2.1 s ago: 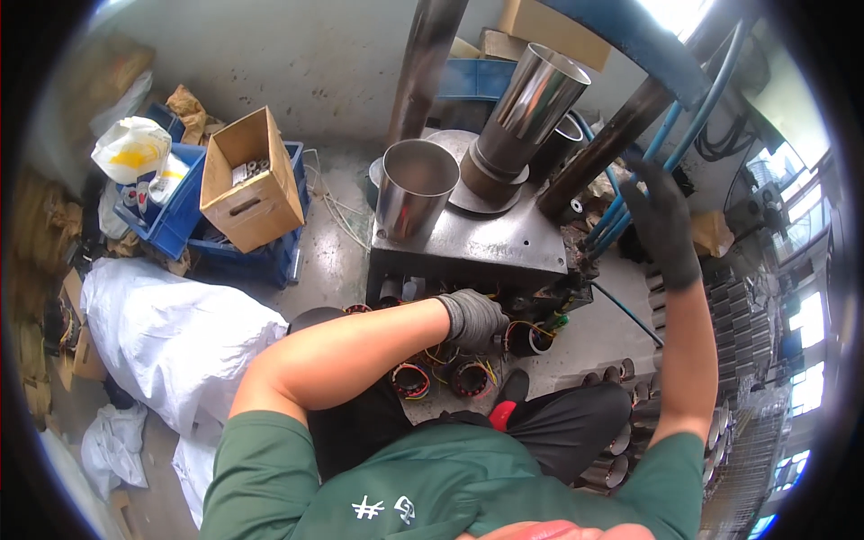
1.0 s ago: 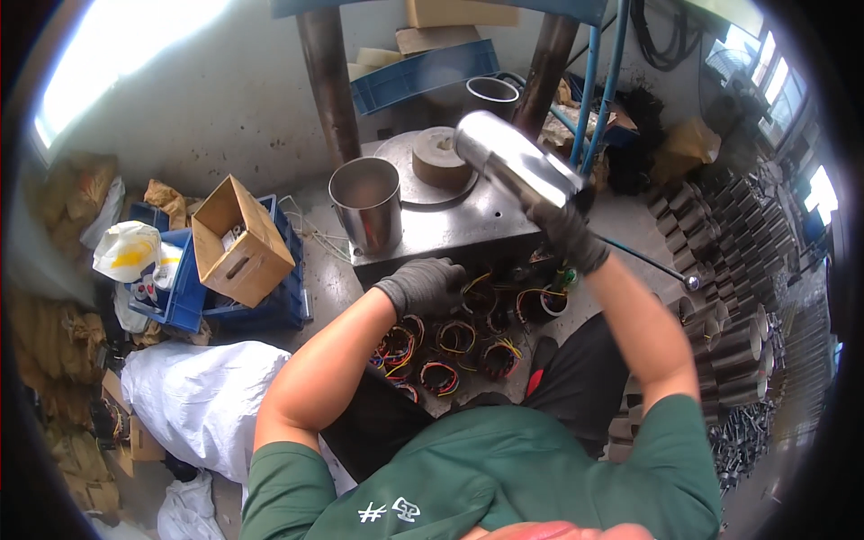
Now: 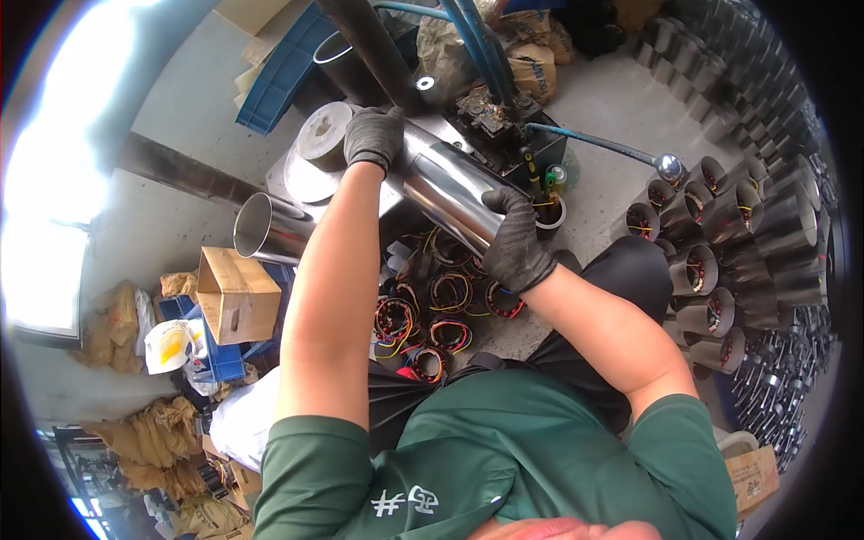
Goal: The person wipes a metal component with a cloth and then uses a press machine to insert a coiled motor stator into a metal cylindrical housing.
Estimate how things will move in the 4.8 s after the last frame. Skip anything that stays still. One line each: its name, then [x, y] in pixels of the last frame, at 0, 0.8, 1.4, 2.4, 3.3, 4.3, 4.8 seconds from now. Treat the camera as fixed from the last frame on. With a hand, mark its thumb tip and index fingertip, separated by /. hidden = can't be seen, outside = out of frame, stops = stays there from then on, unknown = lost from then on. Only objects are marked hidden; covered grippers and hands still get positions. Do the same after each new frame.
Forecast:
shiny steel cylindrical housing: [456, 200] [489, 231] [540, 295] [651, 230] hidden hidden hidden
dull grey metal press mandrel: [404, 150] [411, 163] [427, 151] [395, 172] [403, 166] [303, 125] hidden
left hand: [397, 109]/[384, 121] [407, 107]/[387, 117] [369, 113]/[366, 112] [354, 130]/[358, 123] [392, 165]/[401, 166] [339, 194]/[341, 181] [213, 317]/[211, 302]
right hand: [492, 201]/[478, 201] [522, 233]/[503, 225] [570, 296]/[550, 279] [650, 222]/[657, 220] [423, 140]/[424, 147] [306, 90]/[300, 76] [371, 290]/[345, 293]

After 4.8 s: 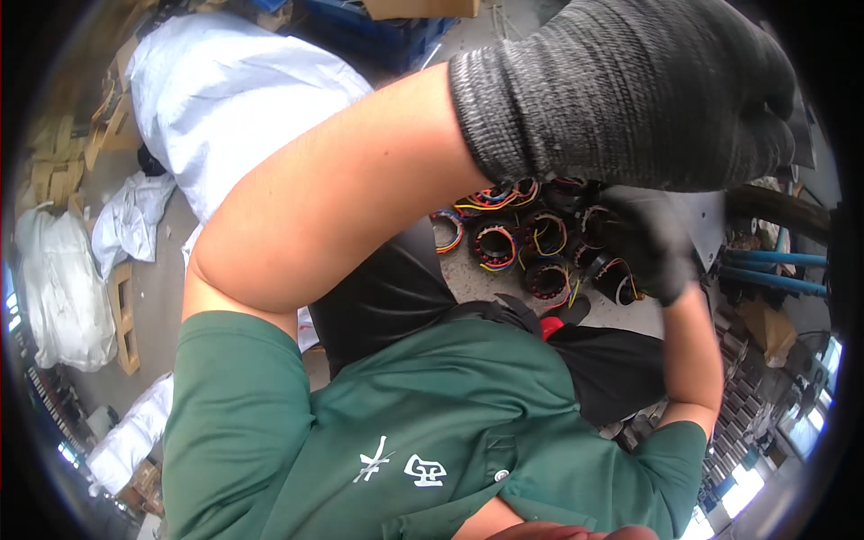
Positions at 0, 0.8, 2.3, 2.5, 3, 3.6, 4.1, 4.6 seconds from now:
coiled motor stator with colored wires: [443, 231] hidden [714, 239] [697, 244] [684, 241] [675, 231] [682, 207] [694, 207]
left hand: [788, 177]/[783, 142] [740, 105]/[734, 84] [740, 283]/[741, 247] [729, 266]/[733, 233] [727, 248]/[739, 236] [711, 230]/[720, 214] [710, 227]/[714, 197] [722, 243]/[735, 189]
right hand: [612, 222]/[608, 191] [441, 246]/[429, 235] [773, 313]/[769, 272] [762, 301]/[758, 272] [751, 288]/[746, 262] [745, 272]/[741, 252] [754, 272]/[741, 239] [748, 272]/[746, 237]

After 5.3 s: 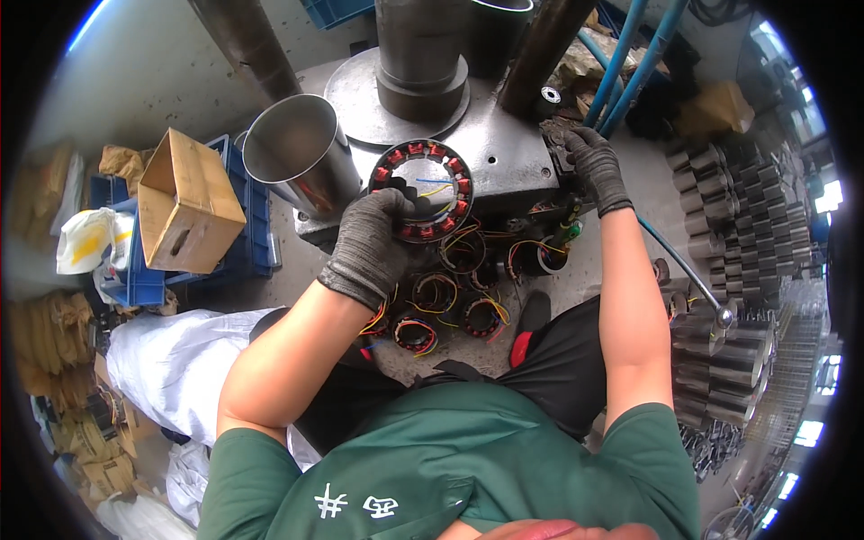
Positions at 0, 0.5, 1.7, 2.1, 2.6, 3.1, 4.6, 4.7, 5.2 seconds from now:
thin metal rod: hidden hidden hidden [455, 176] [457, 168] hidden [568, 201] stops
left hand: [408, 206]/[414, 190] [398, 211]/[402, 203] [418, 198]/[393, 174] [425, 191]/[403, 164] [422, 190]/[408, 168] [423, 202]/[421, 171] [400, 201]/[410, 162] stops
right hand: [558, 130]/[560, 132] [542, 126]/[542, 118] [526, 159]/[519, 153] [465, 198]/[460, 205] [467, 188]/[458, 197] [504, 174]/[500, 150] [569, 201]/[538, 178] [556, 201]/[529, 180] [553, 199]/[528, 178]

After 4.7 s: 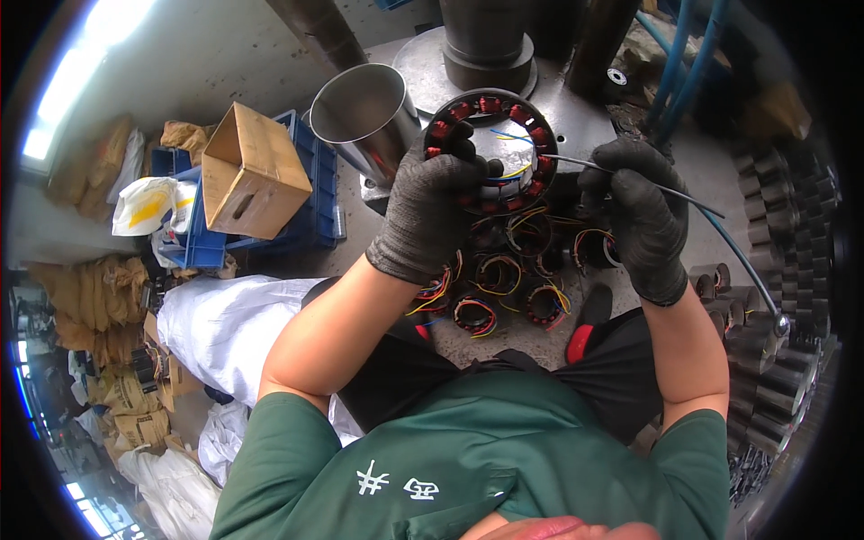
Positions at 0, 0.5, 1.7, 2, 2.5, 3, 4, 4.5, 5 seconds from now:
coiled motor stator with colored wires: [490, 151] [493, 153] [495, 153] [494, 149] [485, 142] [482, 141] [527, 132] [514, 154] [484, 124]
thin metal rod: [635, 178] [635, 178] [605, 207] [622, 185] [621, 197] [601, 210] [598, 164] [595, 143] [631, 129]
left hand: [468, 165]/[476, 134] [470, 168]/[480, 132] [486, 167]/[479, 126] [481, 167]/[478, 125] [471, 160]/[474, 114] [472, 154]/[475, 124] [496, 133]/[488, 108] [503, 164]/[499, 151] [468, 154]/[484, 133]
right hand: [625, 174]/[599, 152] [623, 172]/[598, 151] [572, 189]/[561, 177] [606, 177]/[591, 159] [613, 187]/[591, 173] [583, 201]/[566, 188] [580, 122]/[569, 100] [546, 137]/[552, 106] [625, 115]/[601, 88]

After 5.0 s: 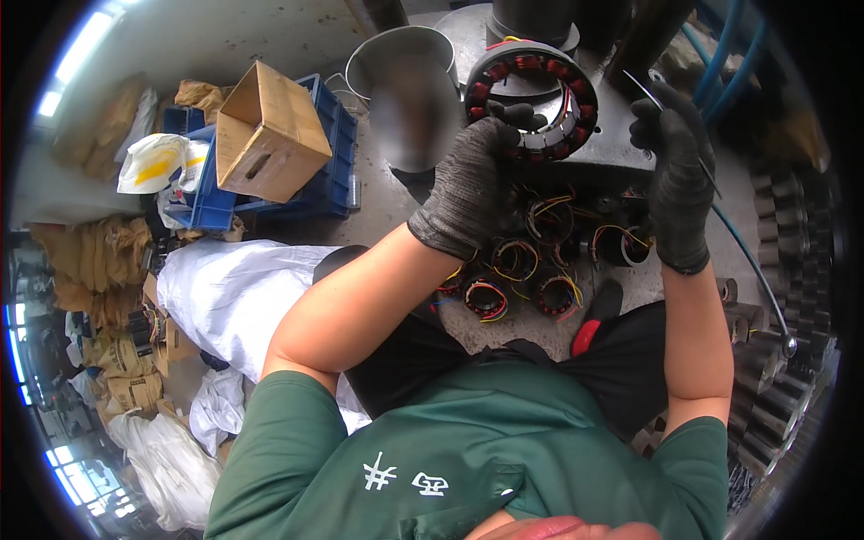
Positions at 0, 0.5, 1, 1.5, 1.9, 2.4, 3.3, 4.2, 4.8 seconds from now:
coiled motor stator with colored wires: [531, 101] [580, 115] [544, 127] [514, 100] [525, 100] [538, 102] [533, 105] [523, 89] [506, 84]
thin metal rod: [675, 130] [652, 154] [649, 100] [667, 147] [648, 145] [644, 162] [649, 168] [676, 96] [602, 192]
left hand: [513, 129]/[529, 111] [568, 162]/[542, 110] [540, 151]/[540, 125] [508, 128]/[528, 124] [520, 124]/[533, 115] [539, 129]/[536, 118] [535, 124]/[539, 118] [521, 128]/[520, 82] [505, 117]/[511, 91]
right hand: [672, 116]/[649, 85] [603, 124]/[615, 97] [615, 121]/[613, 87] [676, 142]/[650, 122] [663, 145]/[638, 124] [643, 155]/[623, 137] [637, 156]/[620, 134] [699, 123]/[689, 106] [602, 198]/[586, 176]

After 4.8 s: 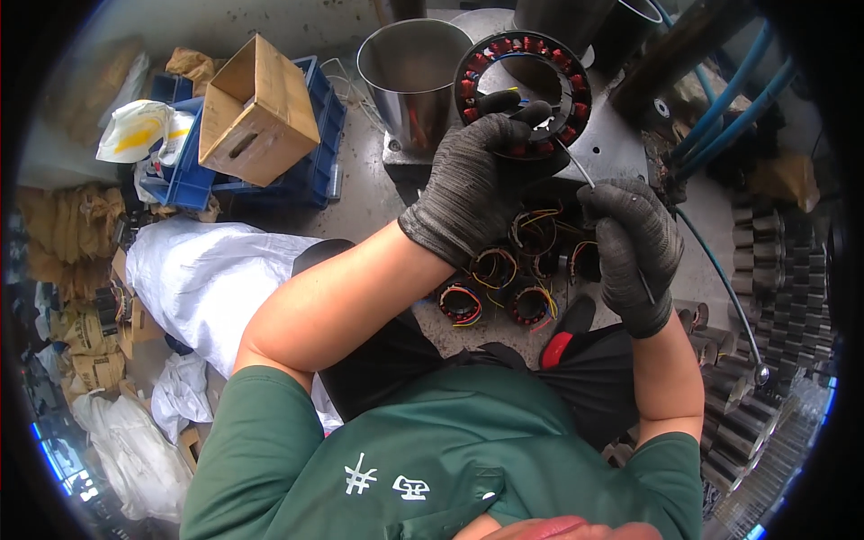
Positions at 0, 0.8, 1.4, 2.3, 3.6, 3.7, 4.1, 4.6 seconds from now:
coiled motor stator with colored wires: [522, 94] [558, 120] [505, 90] [552, 126] [565, 224] [568, 208] [591, 161] [597, 166]
thin metal rod: [606, 216] [602, 230] [580, 199] hidden hidden hidden hidden hidden
left hand: [518, 127]/[524, 101] [552, 161]/[548, 111] [515, 114]/[518, 100] [546, 165]/[541, 125] [557, 196]/[581, 156] [548, 175]/[561, 141] [555, 150]/[565, 101] [562, 147]/[567, 114]
right hand: [605, 222]/[594, 199] [587, 211]/[580, 187] [600, 221]/[599, 195] [606, 164]/[632, 135] [618, 145]/[552, 165] [633, 144]/[555, 156] [656, 155]/[590, 131] [662, 155]/[603, 132]

